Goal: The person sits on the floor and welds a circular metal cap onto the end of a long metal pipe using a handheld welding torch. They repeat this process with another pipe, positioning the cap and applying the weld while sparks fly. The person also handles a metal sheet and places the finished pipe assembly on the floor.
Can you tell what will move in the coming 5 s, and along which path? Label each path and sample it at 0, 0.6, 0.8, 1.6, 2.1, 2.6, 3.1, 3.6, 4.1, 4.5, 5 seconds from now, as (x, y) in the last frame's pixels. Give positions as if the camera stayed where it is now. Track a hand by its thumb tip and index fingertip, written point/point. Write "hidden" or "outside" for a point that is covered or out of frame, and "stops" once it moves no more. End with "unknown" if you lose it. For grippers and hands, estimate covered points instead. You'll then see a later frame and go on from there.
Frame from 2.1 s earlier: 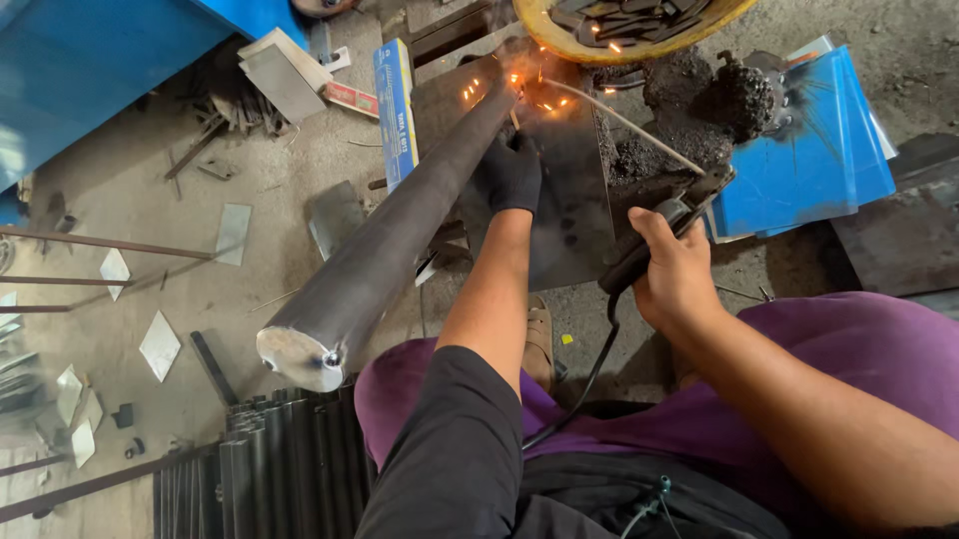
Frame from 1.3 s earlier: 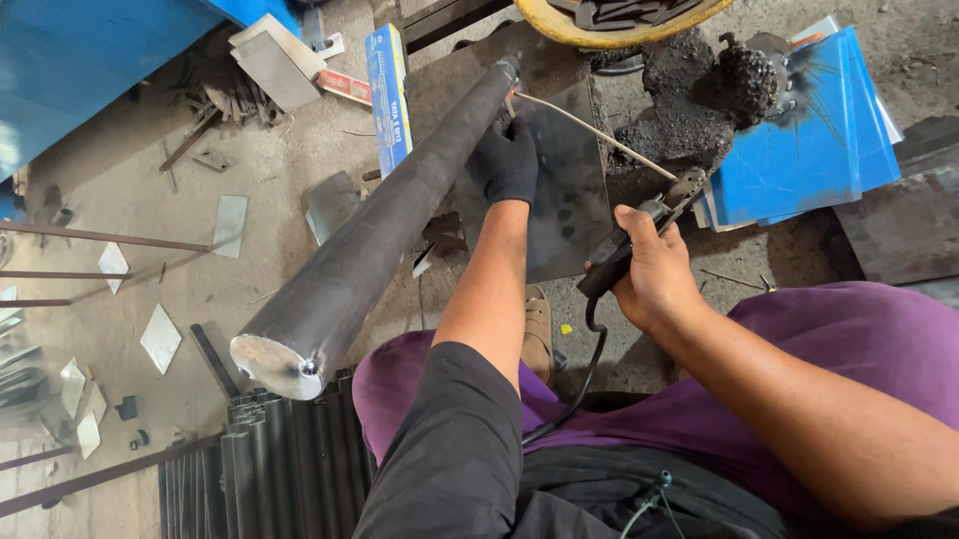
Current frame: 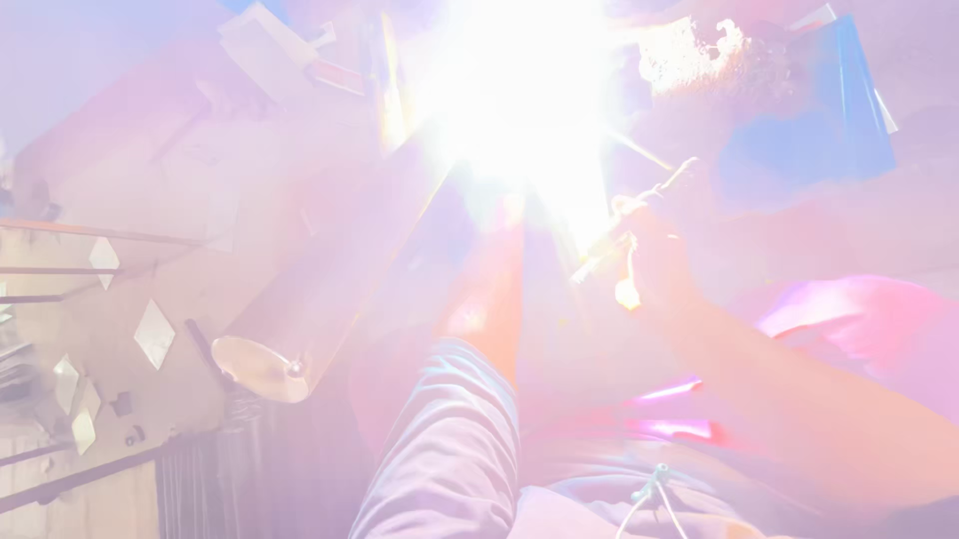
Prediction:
capped steel pipe: (360, 247) (360, 247) (360, 247) (408, 207) (441, 166) (470, 143) (548, 101) (541, 95) (516, 88) (393, 154) (380, 169)
electrode holder with welding rod: (637, 225) (684, 200) (693, 194) (653, 196) (655, 194) (709, 163) (716, 163) (738, 160) (743, 157) (728, 143) (661, 171)
square steel plate: (546, 188) (546, 188) (546, 188) (387, 341) (448, 282) (525, 202) (500, 200) (494, 194) (492, 195) (509, 195) (475, 241)
left hand: (510, 113)/(509, 122) (524, 105)/(506, 100) (511, 140)/(498, 129) (412, 237)/(332, 189) (439, 196)/(383, 155) (592, 131)/(503, 124) (571, 145)/(479, 120) (590, 150)/(494, 116) (588, 138)/(483, 110) (538, 129)/(459, 118) (434, 169)/(416, 143)
right hand: (620, 206)/(618, 223) (674, 167)/(677, 164) (687, 161)/(700, 157) (607, 218)/(644, 185) (599, 228)/(648, 179) (657, 179)/(693, 145) (674, 171)/(703, 146) (695, 163)/(729, 141) (702, 160)/(734, 139) (676, 156)/(712, 139) (605, 210)/(668, 150)

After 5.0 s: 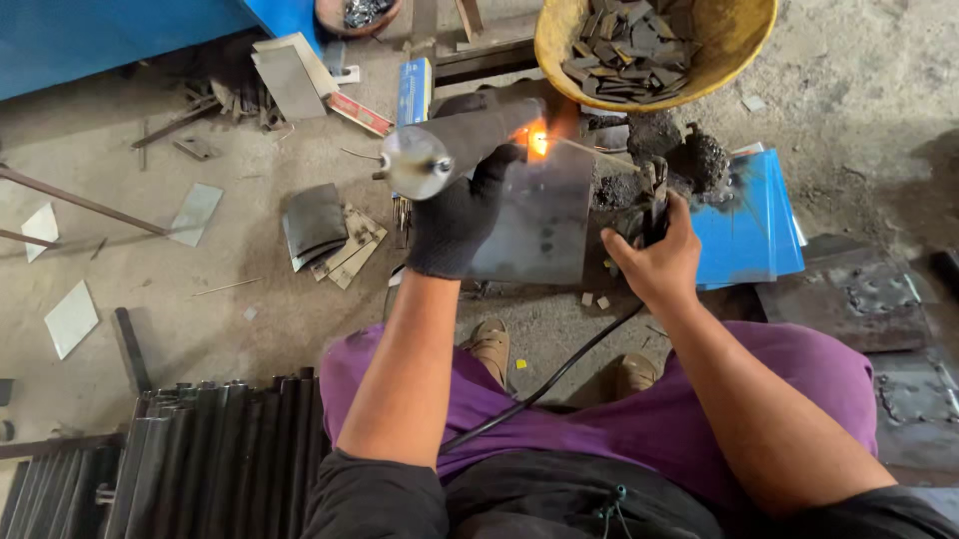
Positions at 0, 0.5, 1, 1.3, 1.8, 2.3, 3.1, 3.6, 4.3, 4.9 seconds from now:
electrode holder with welding rod: (655, 210) (636, 213) (648, 210) (647, 211) (638, 214) (628, 215) (627, 215) (624, 214) (619, 219) (618, 221)
square steel plate: (527, 213) (539, 218) (551, 207) stops
right hand: (608, 233)/(661, 196) (595, 238)/(640, 196) (612, 229)/(644, 210) (615, 227)/(643, 206) (602, 232)/(638, 206) (596, 239)/(636, 205) (596, 241)/(630, 210) (593, 243)/(630, 207) (589, 248)/(622, 209) (591, 251)/(621, 213)

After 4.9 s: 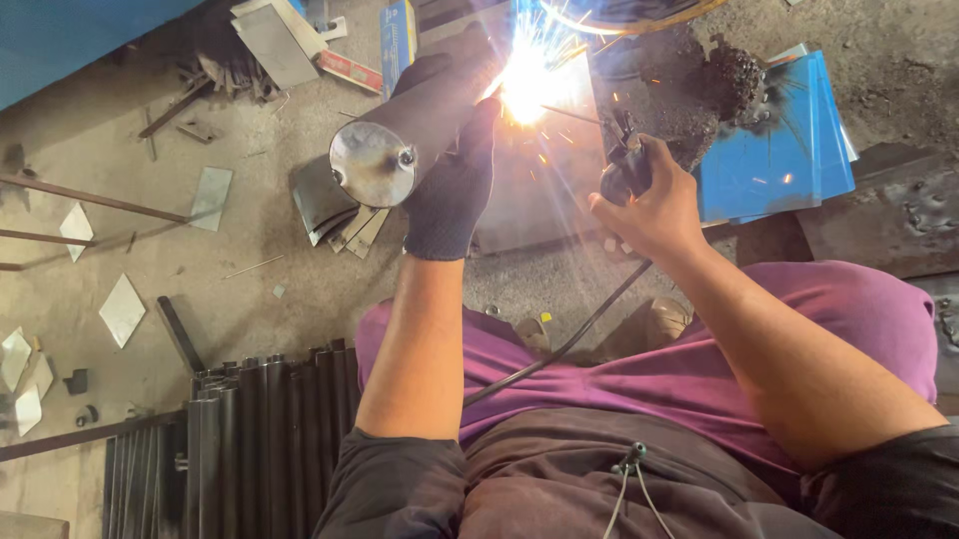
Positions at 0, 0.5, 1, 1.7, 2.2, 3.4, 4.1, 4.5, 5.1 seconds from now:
capped steel pipe: (420, 121) (422, 122) (422, 120) (420, 123) (425, 118) (442, 119) (433, 81) stops
electrode holder with welding rod: (625, 160) (628, 160) (627, 161) (626, 163) (668, 146) (644, 172) (502, 243) (456, 231) (451, 216)
left hand: (496, 98)/(482, 77) (492, 104)/(482, 85) (490, 111)/(482, 95) (495, 102)/(474, 80) (496, 105)/(460, 81) (514, 97)/(481, 58) (469, 226)/(477, 239) (515, 264)/(513, 263) (508, 262)/(509, 265)
right hand: (597, 199)/(628, 150) (597, 200)/(629, 150) (597, 201)/(629, 148) (593, 199)/(631, 142) (643, 137)/(664, 137) (640, 133)/(640, 153) (505, 264)/(497, 217) (457, 249)/(446, 207) (452, 238)/(449, 193)

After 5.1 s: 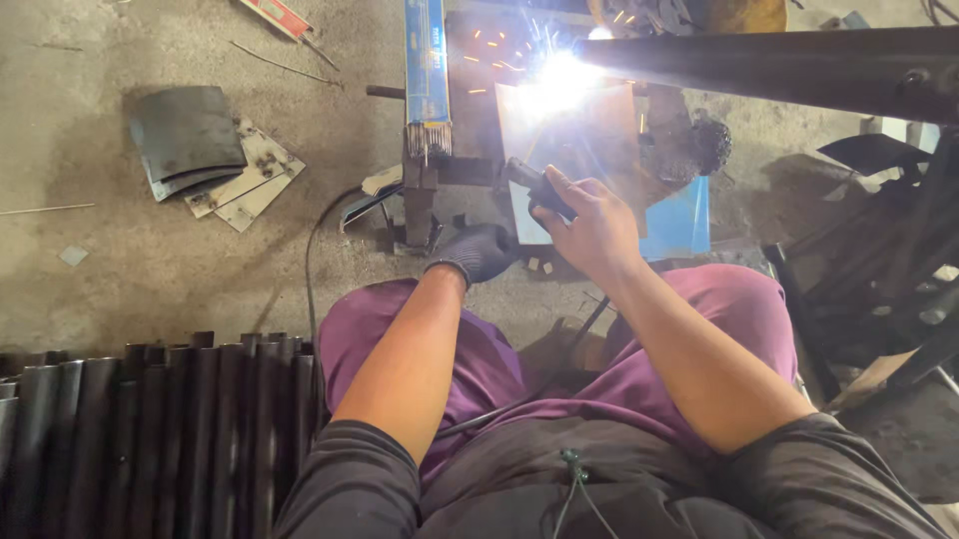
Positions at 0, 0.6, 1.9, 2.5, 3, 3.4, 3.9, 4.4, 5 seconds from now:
capped steel pipe: (772, 67) (772, 67) (772, 67) (772, 67) (772, 67) (772, 67) (772, 67) (731, 56) outside
electrode holder with welding rod: (542, 190) (536, 190) (543, 190) (546, 191) (557, 188) (576, 187) (798, 227) outside (934, 449)
square steel plate: (569, 157) (569, 157) (569, 157) (569, 157) (569, 157) (569, 157) (569, 157) (603, 175) (815, 196)
left hand: (524, 253)/(510, 257) (515, 258)/(506, 252) (517, 259)/(502, 253) (510, 257)/(501, 254) (507, 263)/(494, 256) (499, 263)/(481, 258) (482, 213)/(469, 211) (594, 109)/(609, 36) outside
right hand: (536, 211)/(547, 167) (541, 207)/(557, 158) (546, 204)/(560, 157) (544, 205)/(559, 160) (547, 205)/(563, 160) (550, 206)/(564, 162) (709, 213)/(705, 183) (813, 353)/(788, 354) (752, 400)/(746, 423)

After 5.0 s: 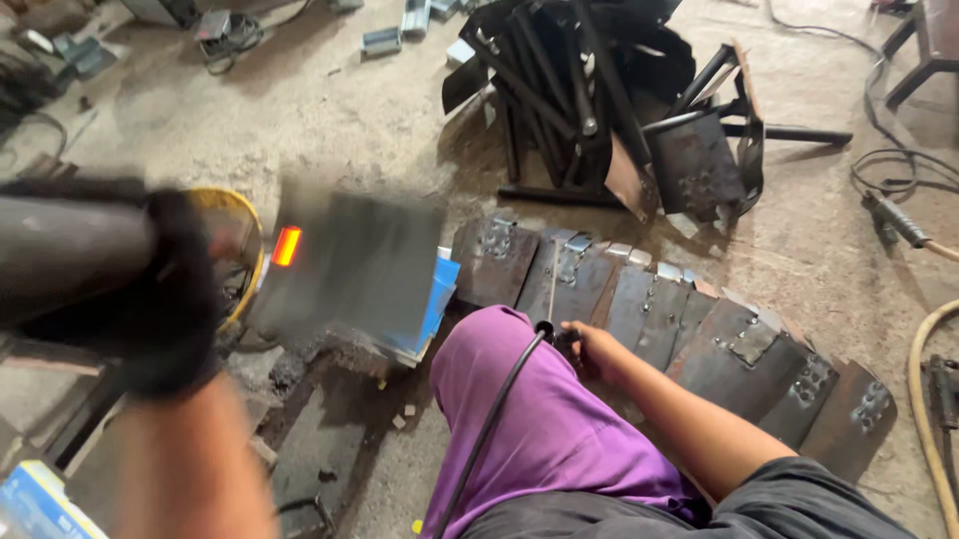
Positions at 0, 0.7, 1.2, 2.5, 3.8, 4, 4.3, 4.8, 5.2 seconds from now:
electrode holder with welding rod: (563, 341) (564, 315) (522, 311) stops
steel plate with welded bracket: (566, 284) (566, 284) (566, 284) (551, 266) (238, 410) (198, 442) (131, 499) (126, 512) (159, 483)
left hand: (258, 186)/(191, 111) (356, 365)/(348, 340) (253, 501)/(248, 491) unknown
right hand: (566, 323)/(577, 347) (564, 304)/(574, 329) (546, 317)/(554, 329) (570, 302)/(570, 296) (386, 353)/(361, 347) (357, 385)/(332, 384) (342, 414)/(336, 381) (397, 441)/(371, 414) (411, 441)/(386, 417)

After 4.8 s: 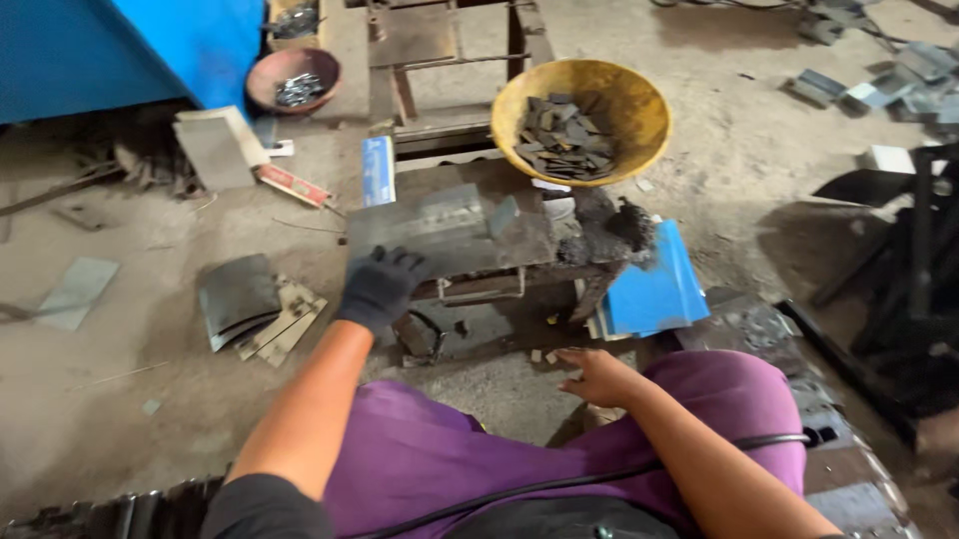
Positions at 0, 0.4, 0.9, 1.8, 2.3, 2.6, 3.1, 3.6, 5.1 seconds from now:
electrode holder with welding rod: (818, 436) (818, 436) hidden hidden hidden hidden hidden hidden (684, 223)
long dark steel pipe: hidden hidden hidden outside outside outside (314, 468) (145, 366) (373, 191)
left hand: (409, 278)/(426, 262) (427, 288)/(446, 271) (306, 377)/(300, 359) outside outside outside (340, 478)/(339, 473) (216, 376)/(208, 360) (485, 212)/(468, 190)
right hand: (561, 387)/(557, 351) (562, 398)/(556, 363) (581, 398)/(574, 367) (311, 407)/(295, 385) (320, 413)/(303, 393) (341, 392)/(327, 372) (432, 323)/(425, 306) (694, 310)/(695, 290) (724, 218)/(678, 222)

